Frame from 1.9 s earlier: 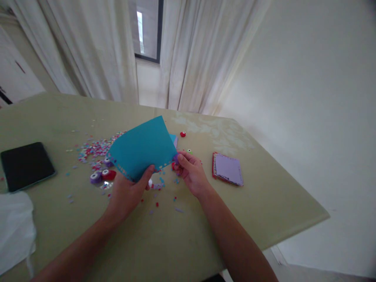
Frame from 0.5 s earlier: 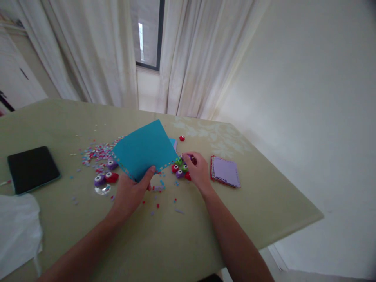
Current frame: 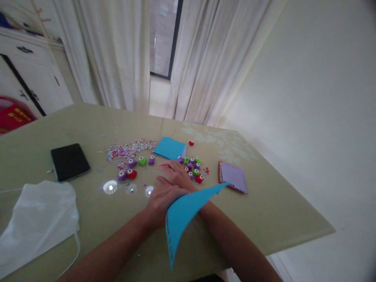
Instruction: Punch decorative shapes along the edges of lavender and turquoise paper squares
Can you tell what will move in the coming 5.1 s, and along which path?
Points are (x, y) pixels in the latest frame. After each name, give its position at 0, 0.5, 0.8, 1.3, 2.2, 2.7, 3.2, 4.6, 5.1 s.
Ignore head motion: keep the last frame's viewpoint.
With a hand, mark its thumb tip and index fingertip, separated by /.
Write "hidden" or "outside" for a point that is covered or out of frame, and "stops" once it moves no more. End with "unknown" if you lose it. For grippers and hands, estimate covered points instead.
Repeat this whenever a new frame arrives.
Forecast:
turquoise paper square with punched edges: (185, 210) (179, 155) (177, 149) (175, 154) (159, 145) (163, 145) (172, 148) (166, 145) (193, 170)
red craft punch: (131, 174) (171, 172) (191, 170) (192, 170) (180, 168) (180, 171) (178, 173) (196, 163) hidden
left hand: (185, 201)/(189, 199) (177, 176)/(176, 183) (167, 162)/(160, 173) (177, 168)/(171, 174) (170, 163)/(167, 168) (171, 164)/(169, 170) (176, 167)/(171, 172) (173, 165)/(169, 172) (183, 185)/(179, 197)
right hand: (158, 179)/(156, 173) (164, 177)/(171, 177) (189, 160)/(187, 160) (193, 158)/(191, 158) (177, 171)/(177, 164) (175, 175)/(177, 166) (177, 171)/(178, 175) (188, 162)/(190, 161) (152, 172)/(152, 162)

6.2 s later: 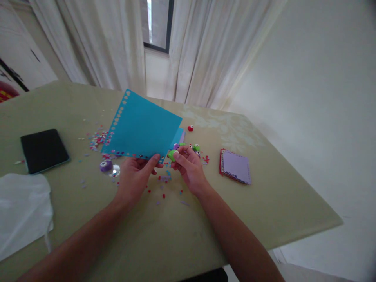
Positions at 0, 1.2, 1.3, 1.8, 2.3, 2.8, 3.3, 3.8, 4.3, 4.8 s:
turquoise paper square with punched edges: (143, 128) (159, 132) (158, 133) (159, 134) (160, 135) (159, 135) (157, 131) (195, 163) (171, 142) (145, 129)
green craft punch: (172, 155) (169, 161) (169, 161) (168, 161) (169, 161) (168, 163) (191, 148) hidden hidden hidden
purple craft punch: (141, 148) (141, 148) (141, 148) (141, 148) (141, 148) (141, 148) (141, 148) (141, 148) (155, 150) (175, 153)
left hand: (162, 155)/(159, 158) (165, 158)/(162, 168) (165, 157)/(163, 166) (166, 157)/(163, 164) (167, 157)/(163, 165) (165, 157)/(163, 166) (164, 155)/(161, 167) (174, 175)/(172, 189) (160, 157)/(163, 177) (163, 155)/(159, 159)
right hand: (174, 153)/(179, 153) (167, 157)/(171, 165) (167, 157)/(172, 164) (167, 157)/(171, 163) (168, 156)/(171, 163) (165, 157)/(171, 164) (182, 145)/(187, 145) (163, 156)/(160, 148) (159, 172)/(156, 171) (175, 152)/(175, 149)

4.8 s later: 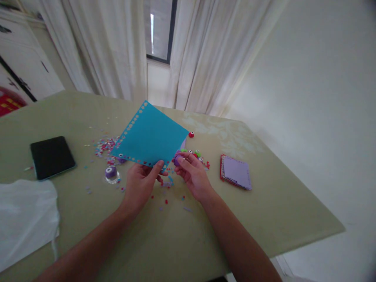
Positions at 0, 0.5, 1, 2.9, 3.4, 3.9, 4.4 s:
turquoise paper square with punched edges: (150, 136) (154, 137) (166, 143) (163, 141) (159, 140) (161, 143) (169, 149)
purple craft punch: (178, 159) (175, 164) (175, 167) hidden hidden hidden hidden
purple craft punch: (122, 158) (122, 158) (122, 158) hidden (174, 165) (171, 168) (175, 168)
left hand: (166, 161)/(162, 165) (168, 164)/(164, 170) (171, 166)/(169, 171) (161, 162)/(161, 176) (159, 158)/(156, 165) (160, 161)/(158, 168) (164, 163)/(162, 170)
right hand: (178, 158)/(178, 155) (166, 171)/(175, 163) (172, 162)/(179, 170) (162, 174)/(167, 173) (169, 167)/(172, 168) (166, 173)/(175, 174) (173, 164)/(178, 173)

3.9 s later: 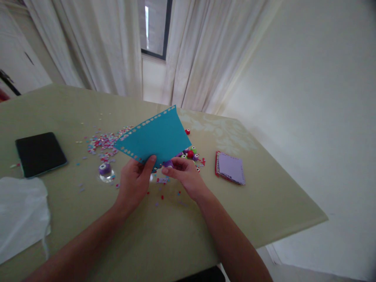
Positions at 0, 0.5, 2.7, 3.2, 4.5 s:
turquoise paper square with punched edges: (156, 139) (165, 145) (160, 137) (137, 133) (159, 141)
purple craft punch: (105, 169) (105, 169) hidden (171, 155) (168, 162)
left hand: (156, 157)/(154, 164) (160, 159)/(158, 166) (151, 156)/(156, 168) (151, 151)/(150, 155) (164, 158)/(163, 159)
right hand: (161, 168)/(170, 170) (169, 160)/(173, 169) (157, 162)/(163, 164) (159, 158)/(167, 151) (162, 155)/(173, 164)

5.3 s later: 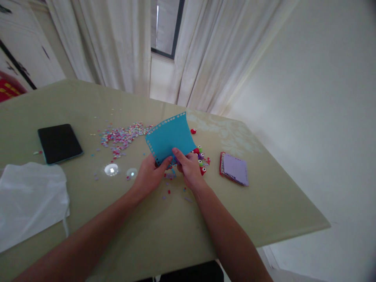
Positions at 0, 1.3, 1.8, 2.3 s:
turquoise paper square with punched edges: (171, 139) (163, 132) (158, 128) (161, 133)
left hand: (174, 156)/(172, 157) (170, 152)/(168, 155) (161, 149)/(163, 158) (154, 146)/(150, 161)
right hand: (172, 148)/(182, 162) (176, 151)/(180, 158) (174, 161)/(172, 160) (211, 148)/(205, 151)

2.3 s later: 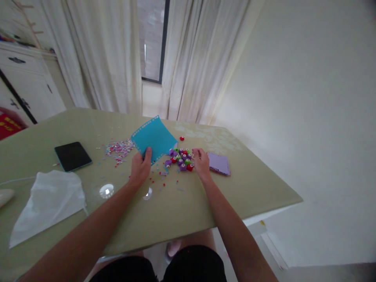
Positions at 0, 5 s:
turquoise paper square with punched edges: (154, 139) (152, 187)
left hand: (150, 149)/(147, 161) (194, 197)/(186, 204)
right hand: (195, 147)/(191, 151) outside

